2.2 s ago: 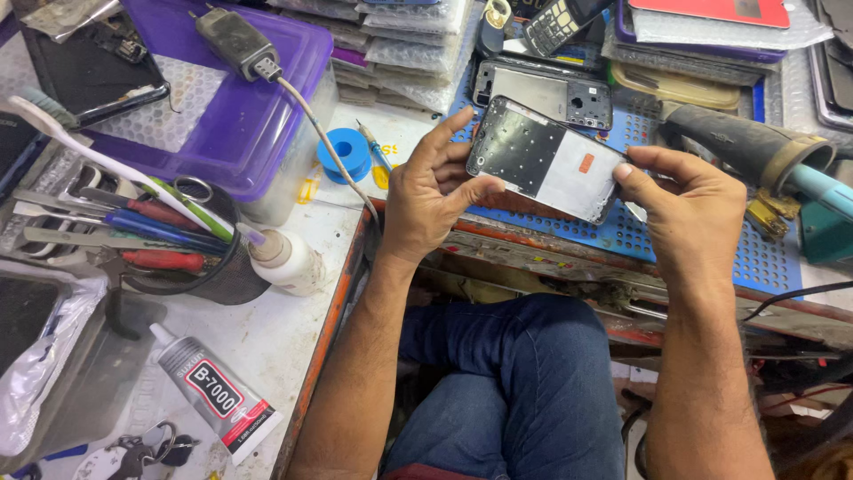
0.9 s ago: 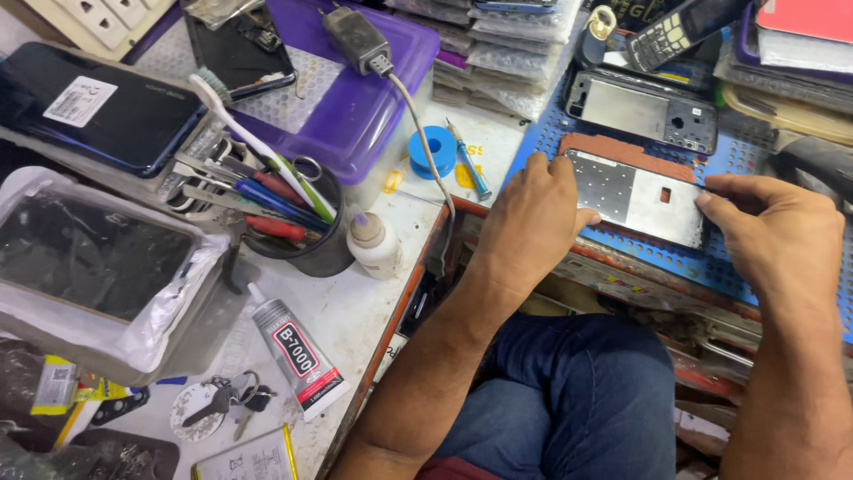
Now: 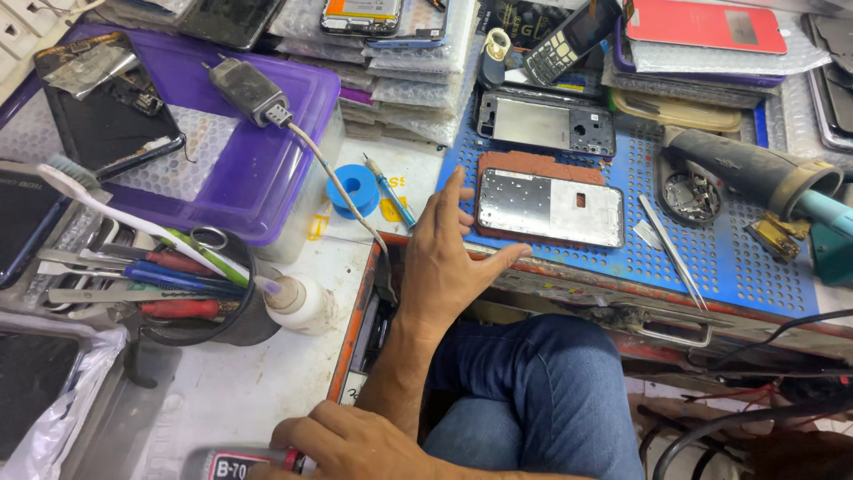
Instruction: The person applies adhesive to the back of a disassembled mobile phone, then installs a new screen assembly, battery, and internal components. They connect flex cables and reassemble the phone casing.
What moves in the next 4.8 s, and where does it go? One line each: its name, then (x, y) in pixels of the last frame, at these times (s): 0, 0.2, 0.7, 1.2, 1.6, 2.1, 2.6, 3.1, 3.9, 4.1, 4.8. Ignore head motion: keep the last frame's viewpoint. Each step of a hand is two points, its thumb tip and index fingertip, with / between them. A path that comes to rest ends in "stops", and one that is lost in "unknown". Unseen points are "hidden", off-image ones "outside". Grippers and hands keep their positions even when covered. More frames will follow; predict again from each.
B-7000 glue tube: (243, 465) (393, 427) (580, 284) (625, 196) (574, 180) (562, 184) (561, 185) (562, 189) stops
small white glue cap: hidden hidden (499, 295) (453, 243) (450, 217) stops
left hand: (526, 253)/(458, 168) (509, 240)/(447, 169) (490, 284)/(484, 260) (441, 217)/(443, 216) (472, 217)/(457, 169) (480, 215)/(467, 179) stops
right hand: (298, 478)/(287, 448) (436, 428)/(437, 420) (618, 312)/(595, 275) (582, 216)/(587, 197) (547, 192)/(558, 177) (536, 196)/(547, 179) (536, 197)/(546, 180) (537, 203)/(546, 187) (537, 206)/(546, 189) (540, 204)/(548, 187) (538, 212)/(545, 194)

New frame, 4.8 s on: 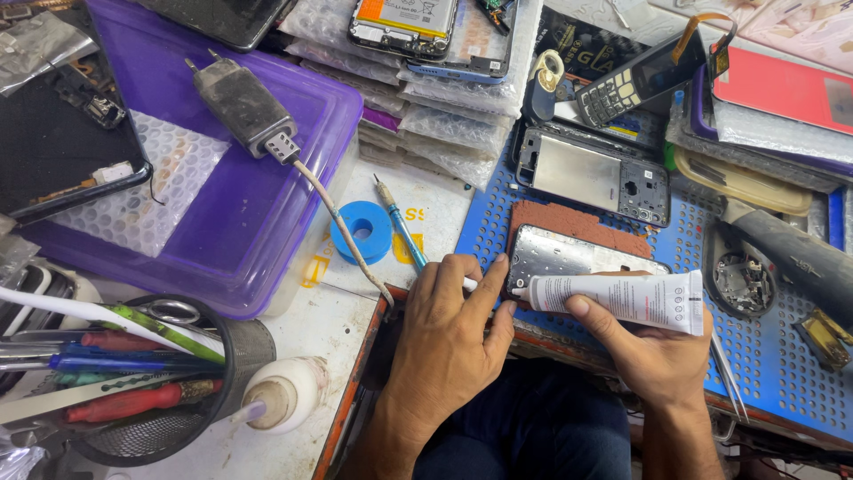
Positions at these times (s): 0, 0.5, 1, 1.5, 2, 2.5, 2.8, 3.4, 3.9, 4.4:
B-7000 glue tube: (617, 297) (617, 299) (619, 296) (628, 298) (642, 305) (651, 307) (659, 309) (684, 314) (709, 323) (729, 328)
left hand: (513, 309)/(503, 261) (510, 310)/(503, 261) (510, 309)/(527, 248) (510, 315)/(532, 270) (511, 315)/(535, 270) stops
right hand: (579, 305)/(590, 283) (578, 309)/(589, 283) (581, 308)/(589, 286) (589, 310)/(594, 288) (601, 316)/(608, 294) (610, 318)/(619, 296) (618, 320)/(627, 296) (640, 326)/(651, 305) (664, 333)/(676, 312) (682, 338)/(694, 319)

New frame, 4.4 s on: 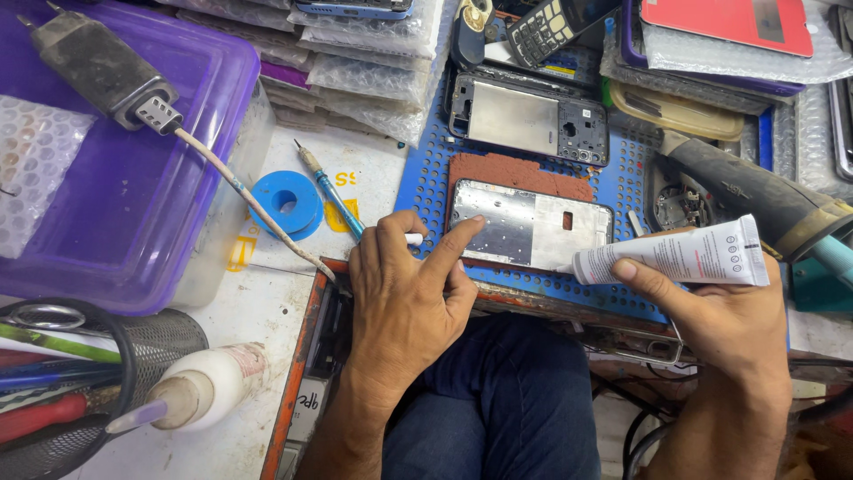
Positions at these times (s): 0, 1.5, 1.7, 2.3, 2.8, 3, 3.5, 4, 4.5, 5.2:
B-7000 glue tube: (672, 257) (733, 268) (758, 269) (734, 270) (733, 267) (738, 265) (737, 263) (760, 252) (568, 160) (555, 163)
right hand: (626, 273)/(638, 252) (686, 279)/(695, 265) (696, 275)/(706, 263) (684, 277)/(696, 261) (683, 275)/(695, 258) (686, 272)/(700, 256) (686, 271)/(700, 252) (701, 241)/(729, 227) (528, 171)/(537, 162) (518, 177)/(526, 162)

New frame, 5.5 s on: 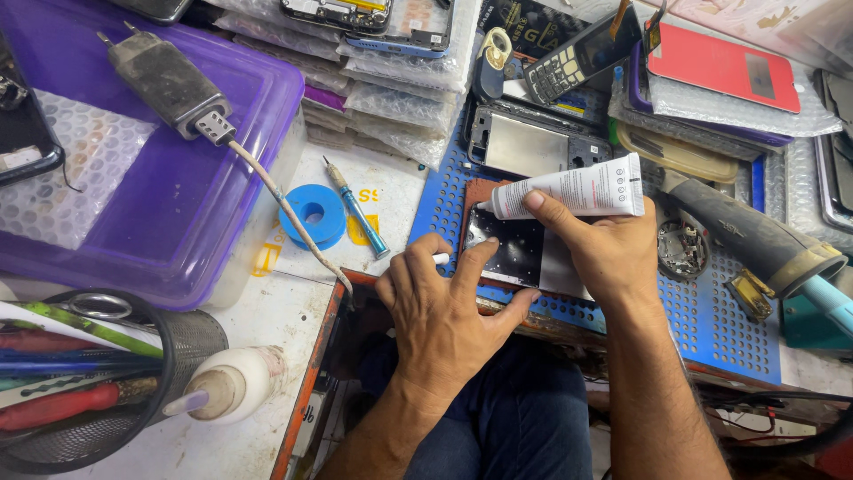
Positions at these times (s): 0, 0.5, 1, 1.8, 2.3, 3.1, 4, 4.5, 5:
B-7000 glue tube: (569, 192) (566, 193) (567, 196) (569, 197) (564, 219) (569, 230) (596, 235) (612, 231) (621, 238)
right hand: (533, 203)/(539, 192) (532, 203)/(538, 191) (533, 206)/(540, 193) (533, 208)/(539, 192) (527, 230)/(537, 201) (534, 238)/(548, 206) (553, 239)/(570, 213) (574, 225)/(589, 211) (584, 232)/(599, 216)

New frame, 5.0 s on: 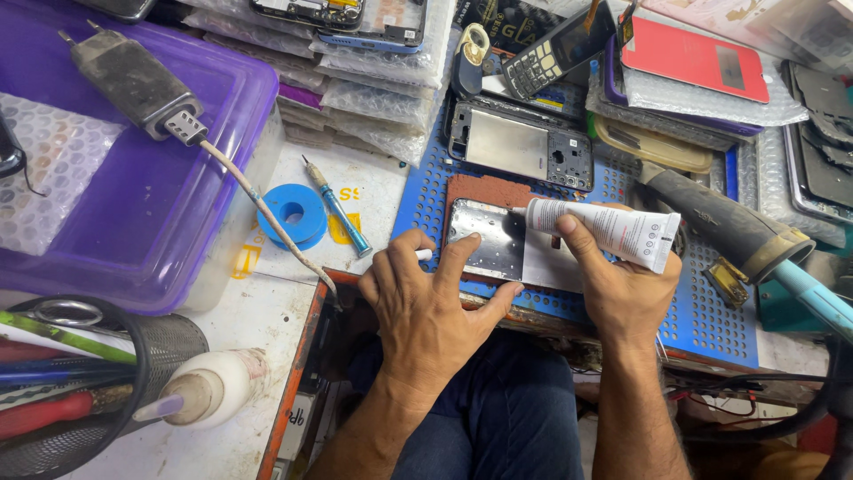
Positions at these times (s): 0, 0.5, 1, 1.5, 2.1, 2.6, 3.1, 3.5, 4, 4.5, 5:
B-7000 glue tube: (602, 228) (617, 234) (629, 239) (646, 244) (666, 267) (643, 262) (651, 264) (657, 267) (664, 269) (672, 272) (680, 276)
right hand: (566, 223)/(580, 207) (581, 225)/(593, 215) (595, 230)/(608, 220) (611, 233)/(624, 224) (630, 246)/(646, 237) (606, 248)/(640, 233) (613, 251)/(642, 237) (623, 249)/(644, 241) (628, 250)/(642, 244) (635, 251)/(650, 251) (644, 255)/(663, 251)

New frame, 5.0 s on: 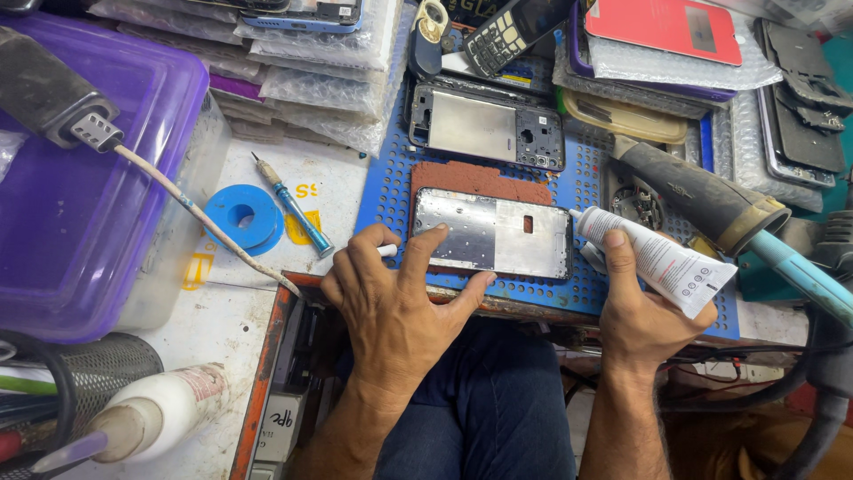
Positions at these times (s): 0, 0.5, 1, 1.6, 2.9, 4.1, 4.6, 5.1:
B-7000 glue tube: (654, 255) (659, 259) (655, 264) (688, 276) (684, 265) (680, 254) (680, 248) (677, 245)
right hand: (617, 236)/(638, 229) (620, 236)/(639, 231) (615, 242)/(633, 242) (645, 254)/(680, 245) (644, 259)/(655, 252) (641, 244)/(647, 242) (641, 237)/(652, 233) (638, 234)/(646, 229)

